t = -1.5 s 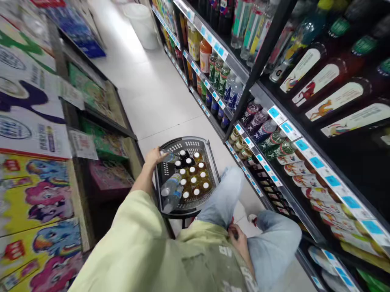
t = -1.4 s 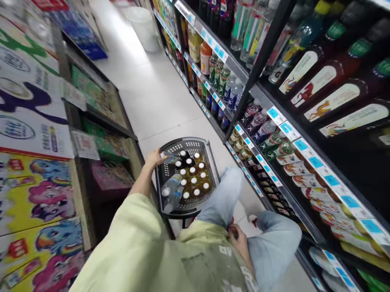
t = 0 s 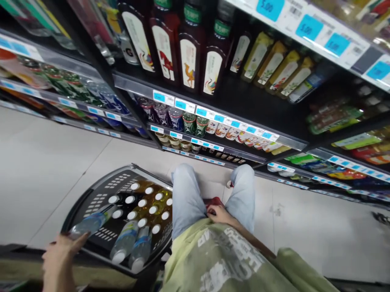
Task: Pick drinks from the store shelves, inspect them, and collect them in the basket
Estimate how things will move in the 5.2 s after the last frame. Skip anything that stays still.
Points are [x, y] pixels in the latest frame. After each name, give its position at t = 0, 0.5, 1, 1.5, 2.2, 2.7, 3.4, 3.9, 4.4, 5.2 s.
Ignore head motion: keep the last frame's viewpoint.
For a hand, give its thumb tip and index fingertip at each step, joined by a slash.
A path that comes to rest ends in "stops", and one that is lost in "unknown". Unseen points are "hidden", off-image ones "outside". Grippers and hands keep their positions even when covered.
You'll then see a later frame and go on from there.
brown tea bottle with green label: [330, 120] [330, 120] [330, 120] [330, 120] [330, 120] [330, 120] [330, 120] [327, 115] [312, 129] [281, 156]
left hand: [89, 231]/[70, 227] [138, 189]/[133, 183] [200, 179]/[195, 167] [197, 175]/[191, 166] [191, 175]/[186, 166] [191, 173]/[186, 165] [190, 173]/[185, 165] [189, 174]/[184, 165] [189, 173]/[184, 165] [195, 189]/[193, 180]
right hand: [208, 215]/[206, 215] [209, 215]/[206, 215] [211, 213]/[207, 213] [210, 213]/[207, 212] [221, 198]/[217, 197] [238, 181]/[235, 181] [265, 164]/[265, 159] [331, 95]/[355, 93] unknown

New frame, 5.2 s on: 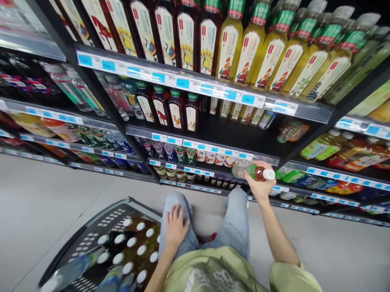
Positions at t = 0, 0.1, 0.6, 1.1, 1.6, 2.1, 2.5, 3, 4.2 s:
brown tea bottle with green label: [251, 171] [236, 186] [217, 230] [218, 229] [218, 227] [218, 228] [220, 225] stops
left hand: [186, 217]/[185, 208] [193, 224]/[191, 212] [212, 255]/[208, 239] [214, 257]/[209, 241] [213, 254]/[210, 231] [217, 256]/[211, 239] [218, 250]/[213, 240] [216, 253]/[212, 229] [219, 246]/[214, 232]
right hand: [245, 170]/[254, 166] [235, 183]/[242, 179] [227, 204]/[226, 209] [225, 204]/[224, 208] stops

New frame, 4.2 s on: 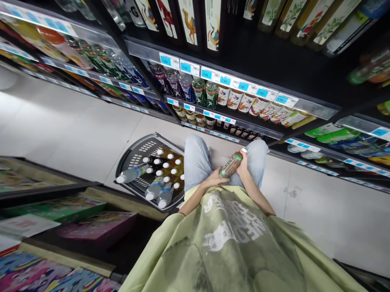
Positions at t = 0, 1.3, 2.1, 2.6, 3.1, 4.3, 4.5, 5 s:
brown tea bottle with green label: [232, 165] [232, 162] [231, 162] [227, 168] hidden [187, 172] [185, 173] [163, 187]
left hand: [230, 181]/[226, 170] [230, 177]/[227, 170] [228, 176]/[229, 177] [222, 164]/[220, 156] [217, 176]/[218, 176] [170, 183]/[163, 182] [165, 187]/[158, 185] [166, 188]/[161, 189]
right hand: [240, 151]/[239, 153] [241, 148]/[240, 152] [237, 148]/[234, 151] [222, 162]/[226, 153] [216, 185]/[213, 177] [216, 180]/[213, 175] [216, 179]/[213, 175] [218, 178]/[216, 176]

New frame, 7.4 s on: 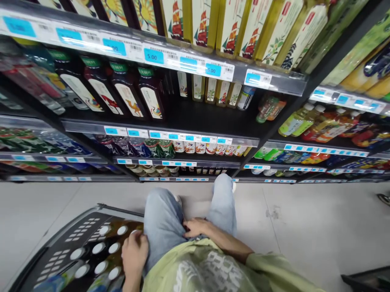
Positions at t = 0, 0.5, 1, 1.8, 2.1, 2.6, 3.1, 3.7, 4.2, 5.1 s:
yellow tea bottle with lime and white label: [294, 120] [294, 120] [294, 120] [294, 120] [294, 120] [292, 122] [290, 124] [296, 127] [242, 175] [203, 221]
left hand: [143, 234]/[144, 232] [162, 215]/[162, 214] [163, 215]/[163, 213] [160, 216]/[162, 214] [159, 214]/[161, 213] [158, 215]/[161, 213] [158, 212]/[160, 211] [158, 213]/[160, 211] [181, 215]/[180, 212] [200, 235]/[202, 229]
right hand: [183, 239]/[189, 230] [182, 238]/[186, 231] [213, 192]/[213, 191] [246, 169]/[248, 170] [278, 138]/[283, 139] unknown

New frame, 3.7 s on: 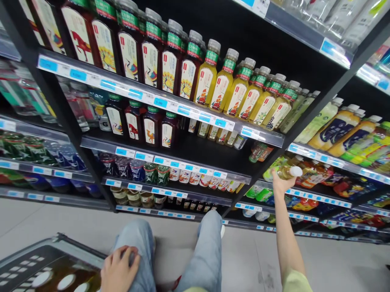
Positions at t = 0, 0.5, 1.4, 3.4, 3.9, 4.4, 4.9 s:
yellow tea bottle with lime and white label: [282, 170] [235, 210] [186, 271] [184, 263] stops
left hand: [134, 254]/[135, 252] [162, 259]/[159, 256] outside/[180, 288] [174, 288]/outside outside/[175, 276] outside/[174, 273] [174, 289]/[182, 282]
right hand: [273, 168]/[287, 168] [231, 209]/[237, 201] [191, 240]/[193, 245] [188, 238]/[186, 243] [188, 236]/[189, 241] [187, 237]/[187, 241] [191, 235]/[191, 238]

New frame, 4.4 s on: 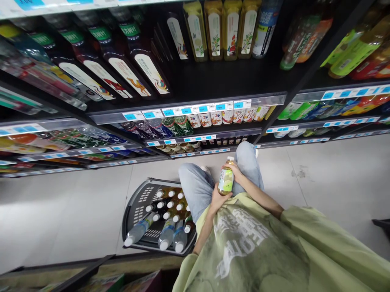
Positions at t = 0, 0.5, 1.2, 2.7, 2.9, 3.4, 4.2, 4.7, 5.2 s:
yellow tea bottle with lime and white label: [226, 178] [227, 179] [226, 177] [226, 177] [226, 177] [227, 178] [229, 179] [227, 192] [226, 199]
right hand: [223, 164]/[224, 166] [226, 162]/[227, 164] [226, 161]/[227, 164] [225, 161]/[227, 163] [226, 162]/[227, 164] [226, 160]/[227, 163] [229, 160]/[228, 164] [221, 181]/[221, 178] [219, 196]/[216, 189]

